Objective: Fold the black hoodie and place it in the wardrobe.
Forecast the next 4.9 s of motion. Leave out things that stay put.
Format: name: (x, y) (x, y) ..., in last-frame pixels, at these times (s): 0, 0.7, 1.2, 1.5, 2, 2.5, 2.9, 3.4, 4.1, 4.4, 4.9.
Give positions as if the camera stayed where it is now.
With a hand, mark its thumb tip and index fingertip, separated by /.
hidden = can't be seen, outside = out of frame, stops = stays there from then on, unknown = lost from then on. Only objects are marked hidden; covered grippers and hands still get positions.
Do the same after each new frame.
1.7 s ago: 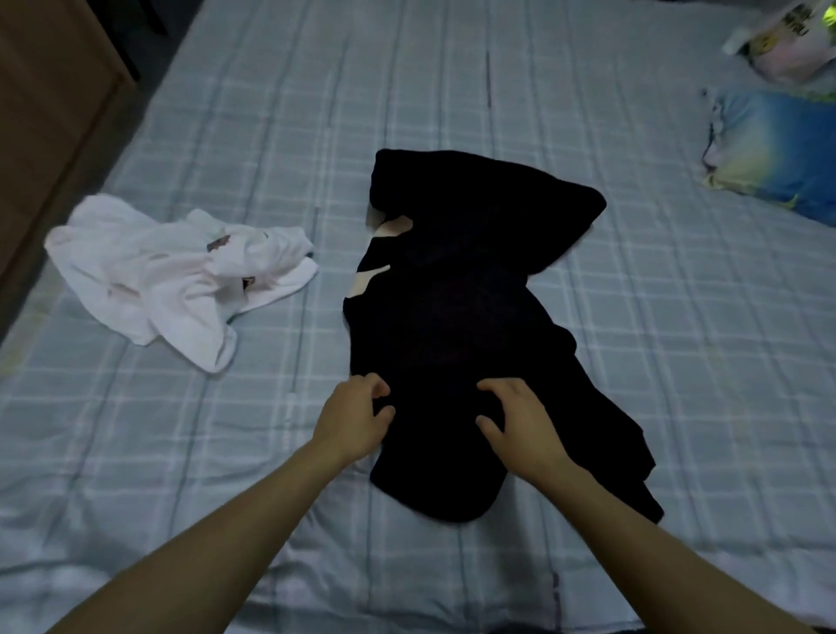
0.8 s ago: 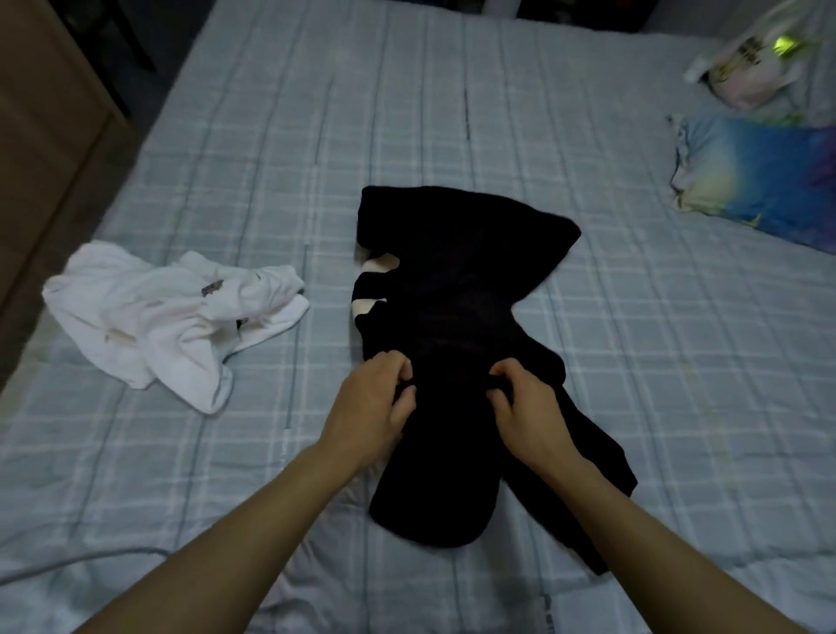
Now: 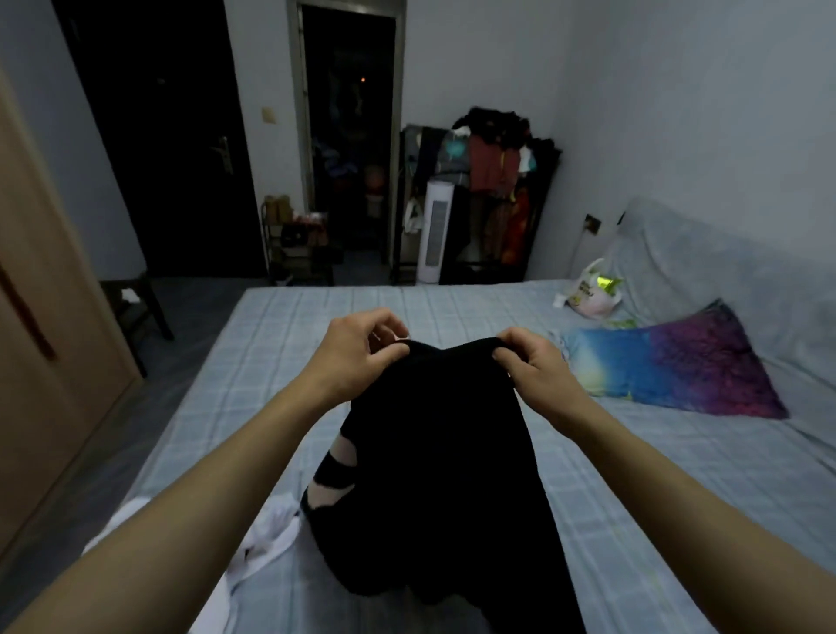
black hoodie: (438, 477) (450, 441) (459, 430) (476, 442) (413, 429) (396, 431) (386, 438) (439, 433) (490, 399) (501, 416) (490, 422)
left hand: (405, 346)/(405, 337) (440, 337)/(437, 324) (472, 315)/(462, 323) (461, 319)/(460, 321) (434, 247)/(449, 246) (397, 246)/(412, 243) (377, 254)/(394, 251) (330, 269)/(347, 263) (394, 298)/(414, 298) (462, 332)/(451, 348) (422, 308)/(425, 317)
right hand: (496, 351)/(488, 357) (502, 300)/(494, 311) (498, 296)/(495, 302) (507, 307)/(504, 311) (484, 391)/(467, 375) (436, 398)/(444, 350) (424, 397)/(430, 399) (481, 370)/(487, 360) (571, 258)/(572, 269) (576, 252)/(570, 265) (542, 319)/(556, 285)

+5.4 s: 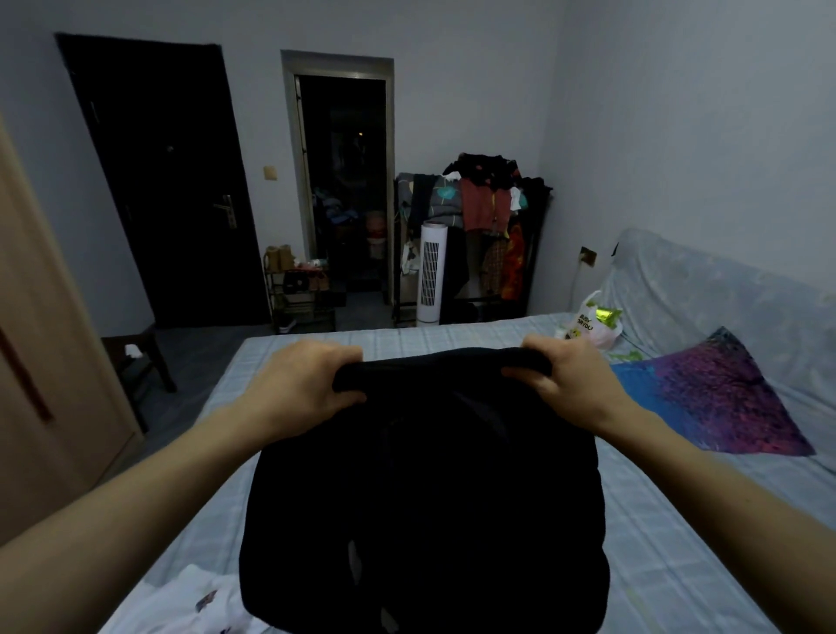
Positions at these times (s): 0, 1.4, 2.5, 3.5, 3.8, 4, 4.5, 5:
black hoodie: (428, 503) (445, 500) (406, 512) (391, 442) (398, 392) (388, 375) (371, 449) (365, 462)
left hand: (366, 395)/(354, 379) (309, 465)/(342, 374) (307, 382)/(316, 378) (303, 332)/(310, 329) (287, 272)/(297, 286) (311, 257)/(308, 275) (314, 380)/(291, 394) (284, 411)/(290, 354)
right hand: (502, 369)/(521, 372) (556, 361)/(555, 354) (503, 404)/(499, 389) (493, 322)/(487, 333) (515, 285)/(508, 290) (460, 257)/(468, 277) (442, 367)/(467, 371) (454, 398)/(441, 349)

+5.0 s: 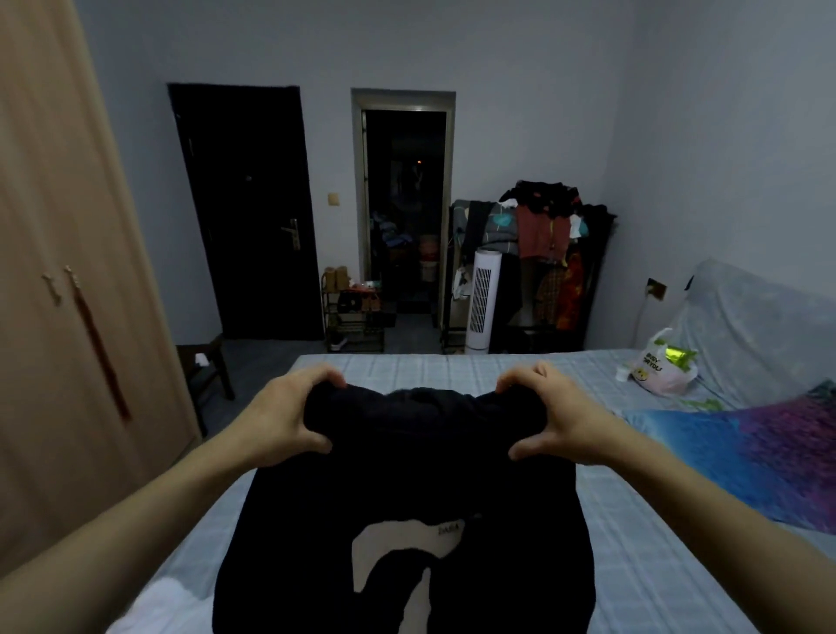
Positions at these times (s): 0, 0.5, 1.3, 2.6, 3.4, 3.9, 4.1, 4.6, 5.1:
black hoodie: (411, 516) (412, 499) (413, 440) (454, 481) (452, 490) (428, 505) (451, 507) (457, 546) (437, 515)
left hand: (333, 451)/(343, 392) (310, 379)/(333, 355) (422, 270)/(436, 264) (450, 326)/(451, 277) (365, 312)/(376, 255) (308, 354)/(315, 297) (289, 382)/(310, 321) (315, 427)/(331, 397) (341, 401)/(349, 382)
right hand: (511, 454)/(499, 398) (551, 366)/(533, 347) (455, 295)/(436, 285) (495, 394)/(531, 312) (511, 452)/(509, 398) (535, 463)/(537, 428) (557, 455)/(546, 424) (573, 501)/(579, 488) (530, 486)/(536, 477)

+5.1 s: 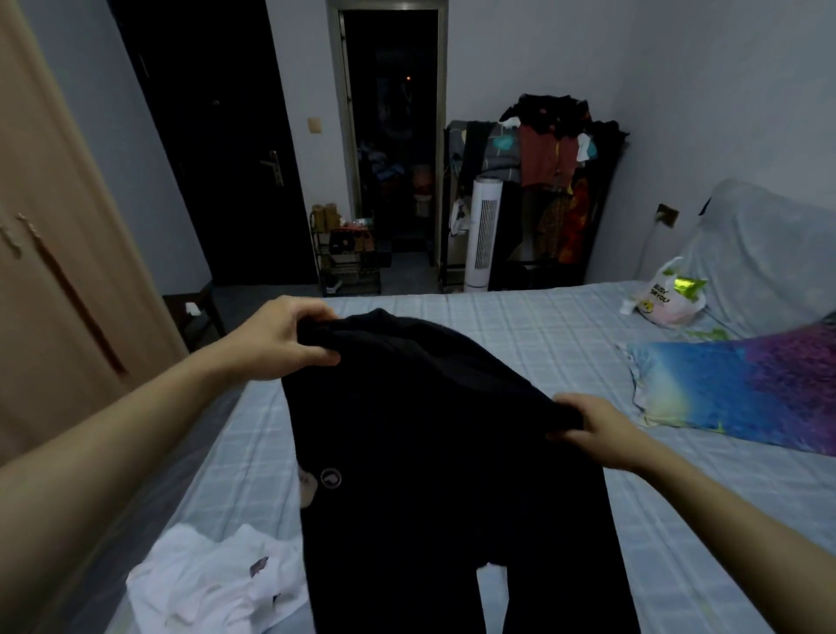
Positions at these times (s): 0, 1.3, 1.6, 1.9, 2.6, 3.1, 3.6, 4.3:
black hoodie: (451, 477) outside outside outside (464, 626) (463, 586) (461, 563) (459, 555)
left hand: (335, 360)/(343, 338) outside outside outside (425, 626)/(418, 584) (421, 519)/(423, 504) (437, 495)/(451, 492) (428, 483)/(422, 472)
right hand: (550, 438)/(555, 428) outside outside outside (433, 622)/(436, 583) (467, 537)/(492, 511) (469, 517)/(469, 504) (431, 510)/(427, 509)

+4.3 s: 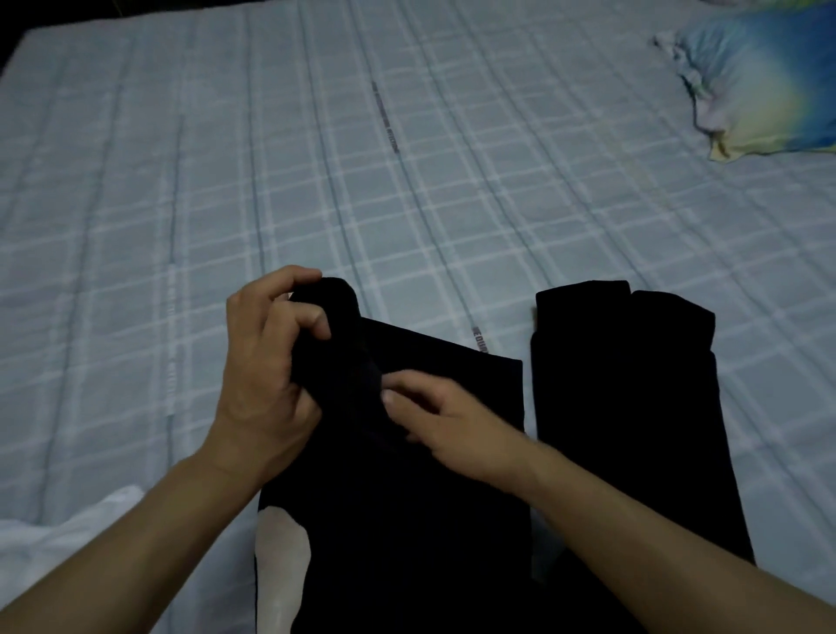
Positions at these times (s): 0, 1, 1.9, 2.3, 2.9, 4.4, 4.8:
black hoodie: (464, 510) (429, 498) (443, 521) (477, 531) (497, 577) outside outside
left hand: (352, 350)/(327, 326) (176, 388)/(175, 377) (333, 306)/(353, 280) (386, 383)/(386, 338) (403, 506)/(399, 437) outside outside
right hand: (373, 406)/(361, 408) (362, 357)/(361, 345) (415, 336)/(378, 364) (519, 382)/(510, 375) (485, 568)/(495, 534) outside outside

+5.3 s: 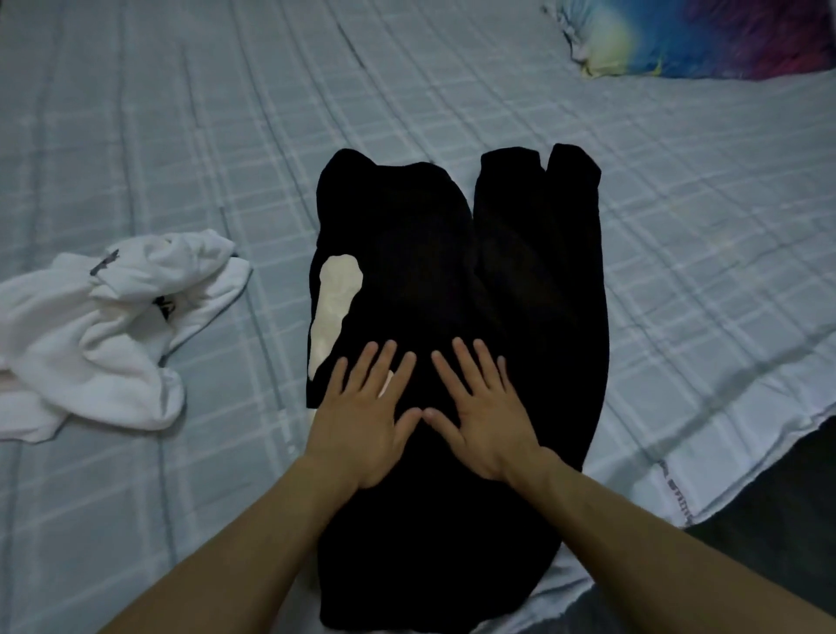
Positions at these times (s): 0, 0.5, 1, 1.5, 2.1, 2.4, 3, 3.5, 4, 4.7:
black hoodie: (451, 379) (462, 337) (477, 291) (480, 271) (497, 289) (502, 299) (480, 229) (402, 303) (418, 321) (430, 387)
left hand: (420, 400)/(410, 346) (443, 365)/(427, 347) (515, 201)/(510, 192) (516, 169)/(518, 162) (565, 199)/(553, 181) (581, 195)/(568, 190) (466, 20)/(512, 51) (385, 192)/(345, 183) (380, 229)/(359, 174) (375, 452)/(397, 405)
right hand: (429, 409)/(440, 352) (467, 366)/(453, 322) (540, 217)/(560, 208) (530, 187)/(544, 192) (584, 206)/(613, 202) (586, 194)/(587, 191) (487, 50)/(502, 37) (422, 238)/(420, 216) (415, 342)/(418, 307) (469, 572)/(465, 436)

